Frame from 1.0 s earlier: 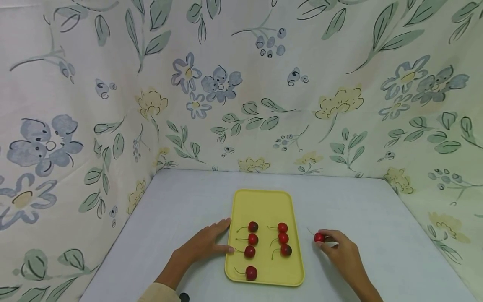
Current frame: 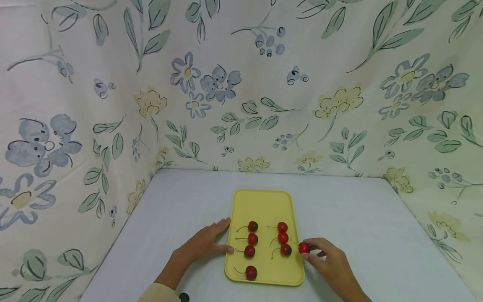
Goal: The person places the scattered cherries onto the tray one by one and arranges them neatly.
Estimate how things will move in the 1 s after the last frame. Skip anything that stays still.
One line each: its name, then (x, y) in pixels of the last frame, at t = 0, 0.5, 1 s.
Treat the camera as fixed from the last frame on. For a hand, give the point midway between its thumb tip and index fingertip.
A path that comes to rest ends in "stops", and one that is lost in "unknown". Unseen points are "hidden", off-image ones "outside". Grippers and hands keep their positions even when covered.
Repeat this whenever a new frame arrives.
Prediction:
bright red cherry: (303, 248) (294, 259) (289, 267)
right hand: (302, 250) (293, 262) (286, 270)

